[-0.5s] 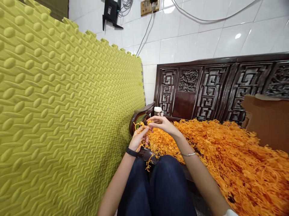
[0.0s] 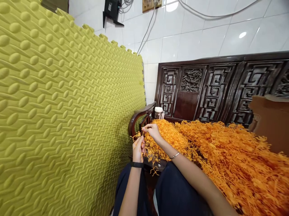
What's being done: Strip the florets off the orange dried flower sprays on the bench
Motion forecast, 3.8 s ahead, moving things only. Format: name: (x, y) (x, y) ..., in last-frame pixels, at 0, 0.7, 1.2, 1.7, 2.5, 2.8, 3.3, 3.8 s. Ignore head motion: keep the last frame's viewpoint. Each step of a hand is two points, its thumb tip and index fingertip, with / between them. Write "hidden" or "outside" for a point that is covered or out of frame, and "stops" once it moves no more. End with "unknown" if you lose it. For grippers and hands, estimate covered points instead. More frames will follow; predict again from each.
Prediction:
orange dried flower spray: (147, 152) (142, 166) (145, 170) (155, 171) (153, 168) (156, 172) (153, 161) (155, 167)
left hand: (145, 135)/(144, 142) (143, 154)/(142, 166) (147, 156)/(146, 168) (154, 152)/(155, 164) (149, 154)/(153, 155) (156, 157)/(157, 170) (143, 152)/(145, 145) (150, 155)/(148, 151)
right hand: (141, 128)/(142, 130) (160, 126)/(160, 118) (140, 155)/(140, 155) (152, 148)/(154, 150) (167, 130)/(167, 124) (154, 142)/(153, 143) (149, 151)/(150, 147) (149, 153)/(153, 148)

